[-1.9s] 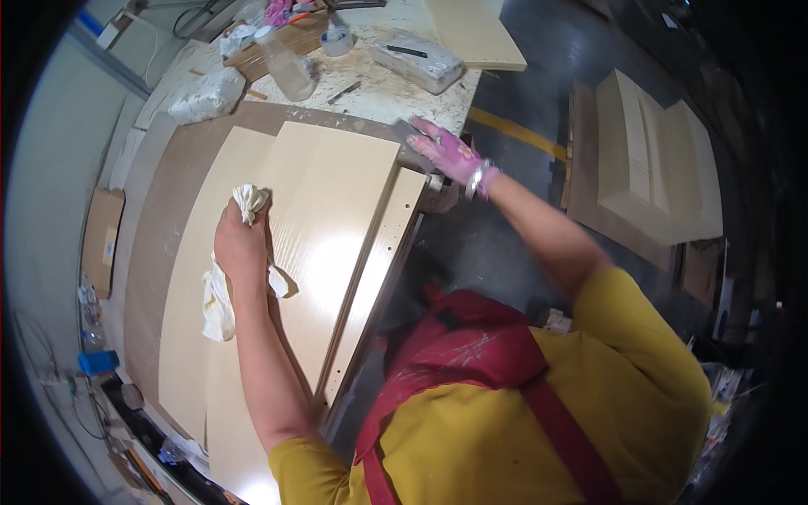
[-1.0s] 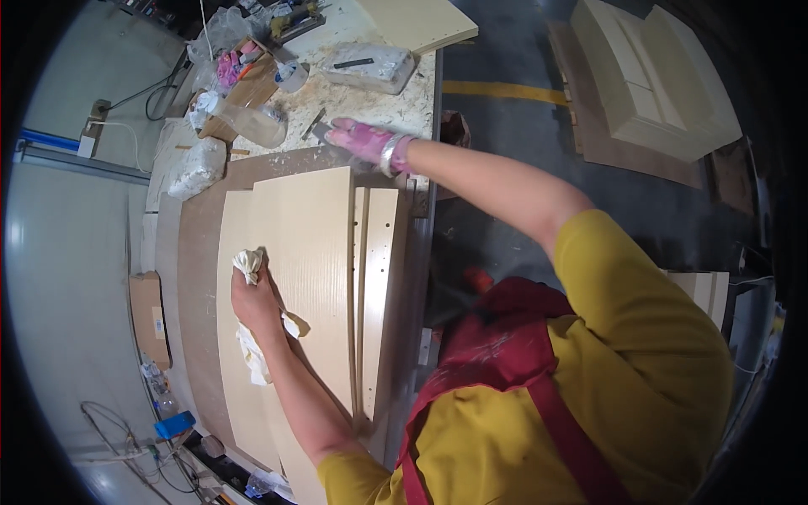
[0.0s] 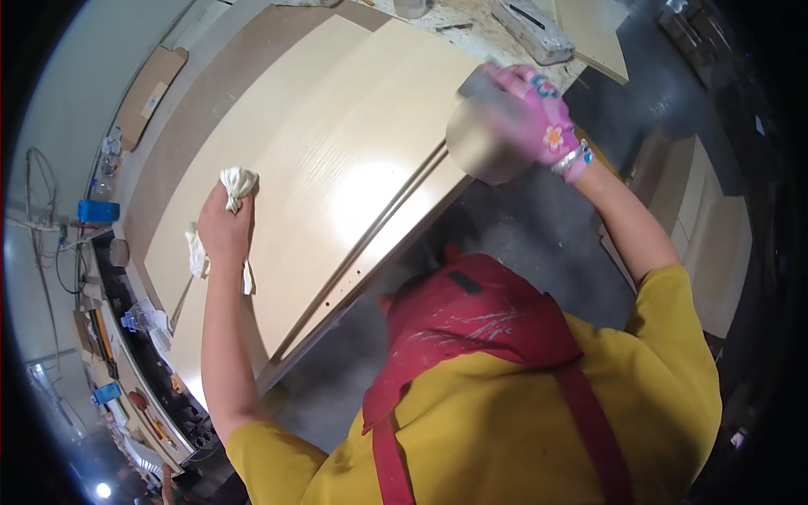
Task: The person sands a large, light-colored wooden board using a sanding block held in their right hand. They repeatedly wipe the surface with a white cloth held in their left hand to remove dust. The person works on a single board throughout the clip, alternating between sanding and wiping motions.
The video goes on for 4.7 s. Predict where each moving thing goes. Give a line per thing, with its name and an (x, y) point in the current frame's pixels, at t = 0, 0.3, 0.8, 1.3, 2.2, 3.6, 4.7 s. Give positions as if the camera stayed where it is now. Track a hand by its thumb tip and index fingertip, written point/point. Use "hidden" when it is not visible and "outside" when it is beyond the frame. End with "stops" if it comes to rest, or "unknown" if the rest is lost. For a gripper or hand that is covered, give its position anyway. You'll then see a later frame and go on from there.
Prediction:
gray sanding block: (484, 91) (334, 279) (286, 355) (261, 388) (206, 413) (162, 325) outside
white cloth: (231, 212) (232, 212) (229, 230) (186, 315) (196, 304) (226, 355) (217, 352)
left hand: (246, 190)/(235, 184) (246, 190)/(233, 178) (233, 217)/(221, 200) (200, 302)/(188, 289) (208, 285)/(199, 269) (259, 336)/(245, 322) (230, 329)/(220, 326)
right hand: (479, 129)/(468, 94) (356, 285)/(330, 244) (313, 364)/(279, 332) (284, 392)/(255, 375) (222, 426)/(205, 417) (169, 332)/(170, 314) (429, 14)/outside

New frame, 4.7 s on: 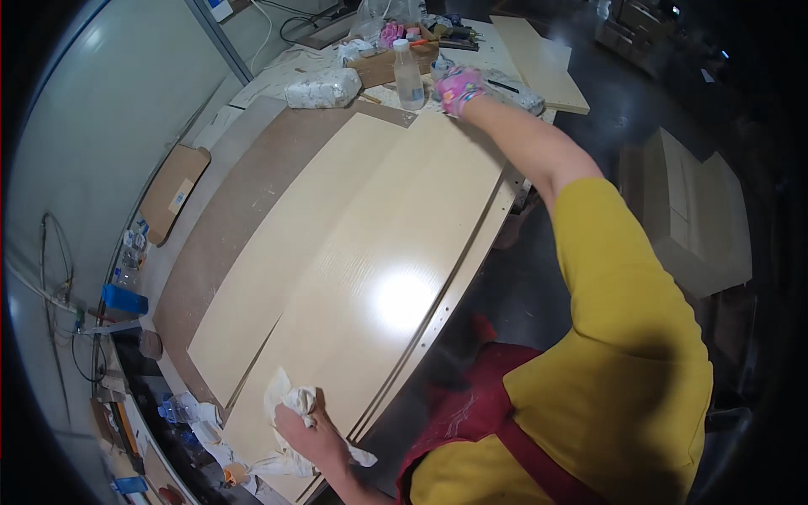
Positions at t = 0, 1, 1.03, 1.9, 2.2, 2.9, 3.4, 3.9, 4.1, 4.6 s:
gray sanding block: (442, 78) (422, 135) (424, 134) (415, 141) (412, 147) (411, 145) (408, 142) (407, 132) (421, 130) (490, 115)
white cloth: (295, 423) (235, 419) (256, 381) (314, 291) (309, 305) (371, 301) (404, 272) (382, 291) (510, 266) (293, 363)
light wooden board: (372, 284) (372, 284) (372, 284) (372, 284) (372, 284) (372, 284) (372, 284) (372, 284) (372, 284) (385, 268)
left hand: (309, 397)/(297, 397) (242, 413)/(223, 414) (258, 377)/(236, 377) (326, 268)/(297, 261) (334, 274)/(296, 262) (432, 295)/(407, 265) (421, 269)/(401, 244) (403, 247)/(384, 231) (546, 255)/(537, 245) (295, 337)/(271, 313)
right hand: (437, 102)/(437, 88) (424, 130)/(410, 117) (426, 130)/(412, 116) (418, 146)/(399, 126) (416, 150)/(398, 128) (414, 150)/(397, 128) (412, 143)/(396, 127) (409, 130)/(393, 124) (421, 119)/(405, 111) (501, 105)/(482, 100)

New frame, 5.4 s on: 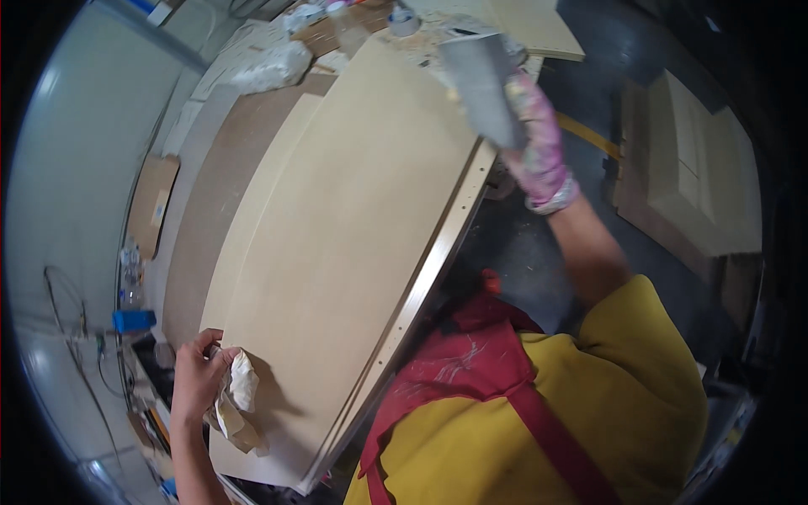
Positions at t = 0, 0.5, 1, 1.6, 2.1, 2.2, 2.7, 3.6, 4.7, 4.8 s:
gray sanding block: (482, 88) (497, 108) (450, 127) (432, 144) (458, 116) (463, 116) (571, 130) (525, 74) (410, 100) (411, 98)
white cloth: (237, 394) (138, 369) (187, 311) (204, 259) (255, 404) (270, 342) (354, 153) (460, 178) (299, 377) (268, 415)
light wooden board: (341, 259) (199, 215) (245, 219) (277, 213) (252, 232) stops
left hand: (235, 352)/(225, 342) (109, 328)/(105, 320) (168, 285)/(167, 281) (174, 238)/(179, 244) (270, 401)/(250, 404) (290, 349)/(261, 346) (365, 139)/(346, 124) (480, 232)/(477, 203) (299, 331)/(277, 328) (260, 380)/(247, 384)
right hand: (515, 86)/(485, 64) (521, 100)/(498, 77) (458, 135)/(452, 106) (424, 143)/(420, 119) (478, 102)/(452, 97) (484, 98)/(454, 98) (592, 120)/(564, 113) (557, 64)/(530, 57) (431, 90)/(406, 99) (436, 88)/(411, 97)

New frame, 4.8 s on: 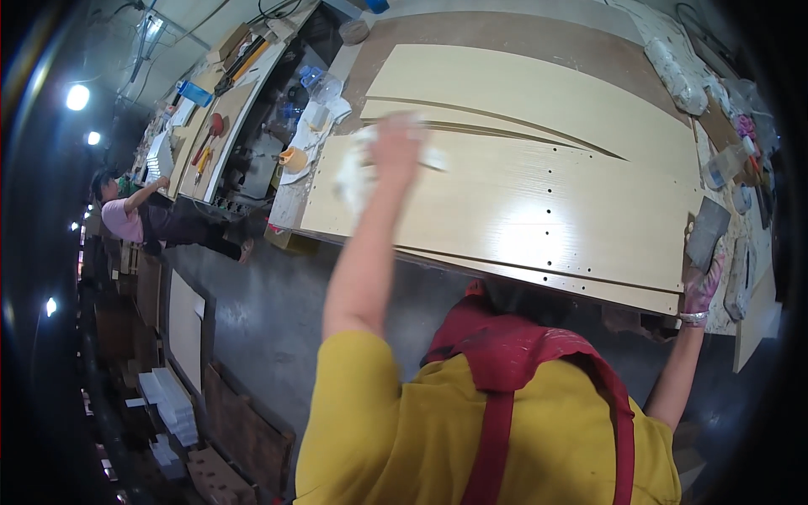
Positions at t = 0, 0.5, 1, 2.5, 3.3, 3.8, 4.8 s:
gray sanding block: (707, 232) (707, 234) (720, 260) (714, 235) (712, 245) (681, 291) (563, 259)
white cloth: (376, 158) (407, 235) (529, 213) (600, 174) (617, 176) (614, 176) (442, 138)
left hand: (420, 139)/(403, 125) (398, 214)/(384, 193) (565, 198)/(556, 180) (651, 198)/(649, 174) (654, 192)/(651, 168) (653, 192)/(648, 170) (480, 126)/(464, 114)
right hand: (718, 253)/(707, 231) (713, 249)/(708, 229) (733, 272)/(725, 251) (716, 229)/(716, 223) (707, 247)/(716, 235) (674, 302)/(698, 268) (566, 288)/(578, 254)

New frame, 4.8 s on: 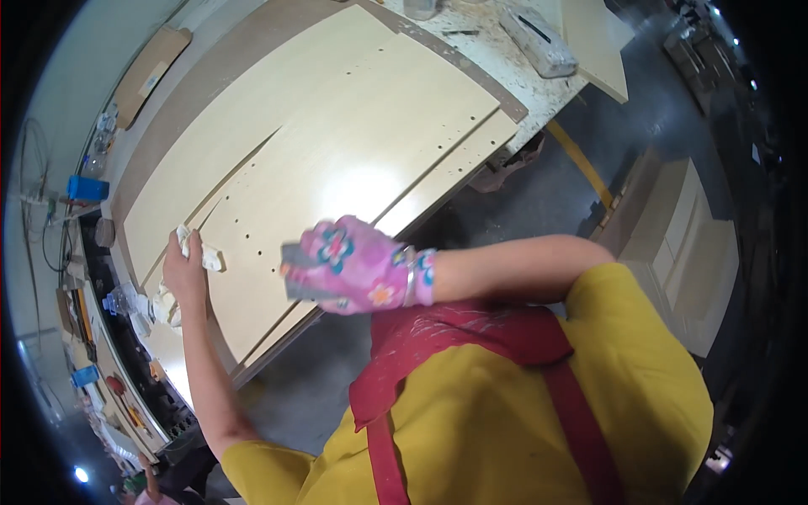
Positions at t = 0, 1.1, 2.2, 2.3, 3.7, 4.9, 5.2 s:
gray sanding block: (307, 271) (201, 402) (176, 388) (193, 400) (230, 180) (419, 63) (452, 53)
white cloth: (187, 268) (163, 349) (230, 354) (239, 365) (209, 355) (288, 188) (171, 311)
left hand: (194, 231)/(184, 231) (169, 331)/(157, 311) (245, 326)/(225, 309) (242, 326)/(224, 308) (243, 329)/(222, 309) (377, 175)/(353, 141) (176, 269)/(159, 271)
right hand: (341, 282)/(313, 253) (215, 407)/(198, 398) (186, 389)/(169, 389) (193, 394)/(175, 393) (235, 196)/(237, 175) (428, 49)/(419, 35) (470, 55)/(458, 38)

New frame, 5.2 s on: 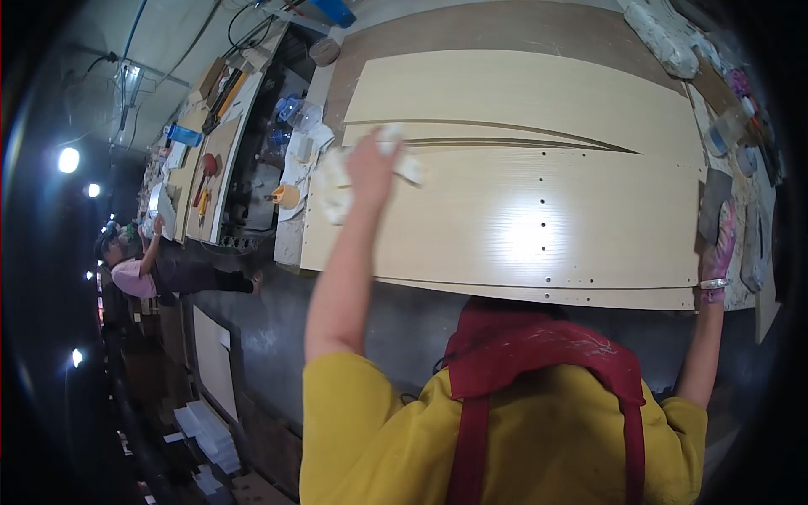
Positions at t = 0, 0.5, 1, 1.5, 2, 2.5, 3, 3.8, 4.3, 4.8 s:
gray sanding block: (715, 205) (671, 150) (314, 170) (646, 157) (727, 337) (723, 370) (740, 271) (730, 251) (754, 228) (757, 252)
white cloth: (360, 170) (374, 232) (387, 250) (380, 242) (412, 200) (680, 347) (625, 149) (432, 165) (422, 117) (408, 259)
light wooden board with drilled holes: (511, 217) (511, 217) (511, 217) (511, 217) (511, 217) (511, 217) (511, 217) (551, 186) (595, 136) (601, 225)
left hand: (400, 144)/(378, 130) (425, 246)/(417, 211) (455, 266)/(450, 231) (458, 292)/(464, 257) (398, 209)/(397, 175) (679, 342)/(693, 333) (640, 148)/(638, 132) (453, 160)/(449, 147) (449, 99)/(435, 83) (470, 270)/(467, 272)
right hand: (723, 220)/(724, 198) (680, 153)/(673, 137) (322, 175)/(321, 148) (662, 153)/(652, 135) (737, 346)/(736, 327) (729, 379)/(730, 364) (750, 281)/(749, 262) (734, 256)/(737, 234) (765, 250)/(758, 227) (767, 265)/(766, 248)

